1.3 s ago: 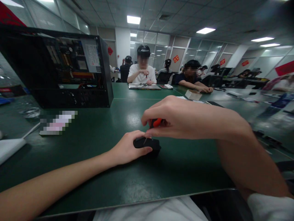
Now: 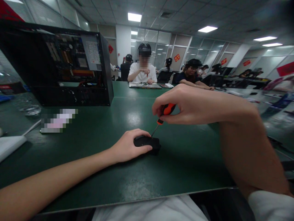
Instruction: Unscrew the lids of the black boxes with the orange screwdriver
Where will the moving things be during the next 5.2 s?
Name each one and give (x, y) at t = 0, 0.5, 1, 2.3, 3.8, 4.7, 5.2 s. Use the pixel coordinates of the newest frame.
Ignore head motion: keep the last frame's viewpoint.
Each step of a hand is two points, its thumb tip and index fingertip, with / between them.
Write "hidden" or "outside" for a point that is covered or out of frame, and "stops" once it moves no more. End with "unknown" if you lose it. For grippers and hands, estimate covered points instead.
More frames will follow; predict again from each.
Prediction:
orange and black screwdriver: (163, 118) (162, 117) (162, 118) (162, 116) (167, 122) (173, 129) (170, 132)
right hand: (165, 118)/(156, 121) (165, 118)/(157, 119) (165, 118)/(156, 119) (164, 116)/(159, 118) (168, 125)/(165, 128) (175, 133)/(170, 137) (164, 134)/(172, 135)

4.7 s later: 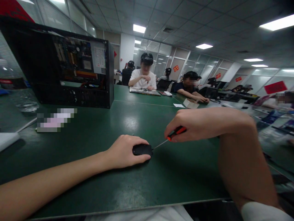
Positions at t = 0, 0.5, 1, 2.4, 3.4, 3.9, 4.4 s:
orange and black screwdriver: (172, 136) (169, 138) (159, 148) (157, 138) (159, 137) (158, 137) (153, 141)
black box with green circuit board: (142, 152) (142, 151) (144, 151) (143, 145) (145, 148) stops
flat black box lid: (142, 149) (142, 149) (142, 149) (142, 142) stops
left hand: (149, 158)/(150, 147) (149, 159)/(149, 146) (149, 158)/(149, 146) (145, 149)/(144, 140) (146, 152)/(146, 143) (144, 154)/(145, 143) (141, 153)/(142, 143)
right hand: (174, 140)/(169, 143) (163, 140)/(170, 142) (156, 146)/(164, 151) (154, 143)/(154, 141) (159, 142)/(156, 139) (158, 142)/(155, 140) (155, 146)/(147, 142)

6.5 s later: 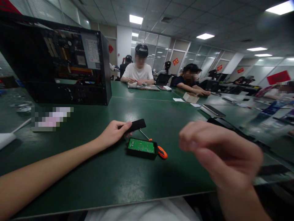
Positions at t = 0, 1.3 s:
flat black box lid: (136, 126) (136, 137)
left hand: (134, 124)/(132, 135) (134, 132)/(132, 134)

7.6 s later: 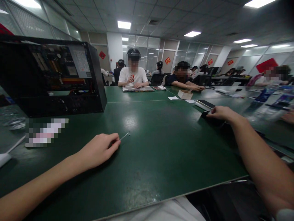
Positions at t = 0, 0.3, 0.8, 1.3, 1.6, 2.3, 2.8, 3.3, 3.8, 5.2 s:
orange and black screwdriver: (119, 141) (116, 131) (115, 134) (125, 131) (132, 130) (131, 132) (152, 125) (150, 122) (152, 124) (153, 121)
black box with mounting tab: (211, 114) (211, 112) (147, 140) (145, 143) (143, 144) (144, 145) (145, 146) (140, 140) (136, 135) (132, 137)
left hand: (122, 142)/(117, 149) (119, 132)/(116, 140) (121, 135)/(122, 126) (140, 145)/(139, 139) (140, 146)/(141, 138) (141, 146)/(142, 139) (141, 147)/(142, 140) (140, 146)/(140, 137) (139, 142)/(137, 127) (138, 133)/(135, 131)

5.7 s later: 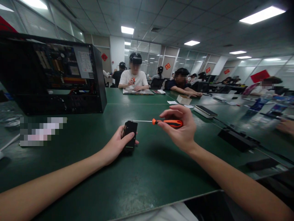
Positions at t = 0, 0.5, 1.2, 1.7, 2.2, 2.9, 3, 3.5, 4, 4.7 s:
orange and black screwdriver: (163, 123) (163, 124) (155, 136) (155, 138) (153, 141) (154, 142) (153, 142) (149, 149) (151, 145) (155, 148)
right hand: (158, 124)/(168, 110) (161, 124)/(168, 111) (159, 142)/(161, 142) (159, 144)/(163, 145) (159, 150)/(159, 155) (161, 150)/(159, 156) (161, 150)/(160, 156) (155, 166)/(151, 166) (158, 156)/(150, 157) (155, 156)/(151, 157)

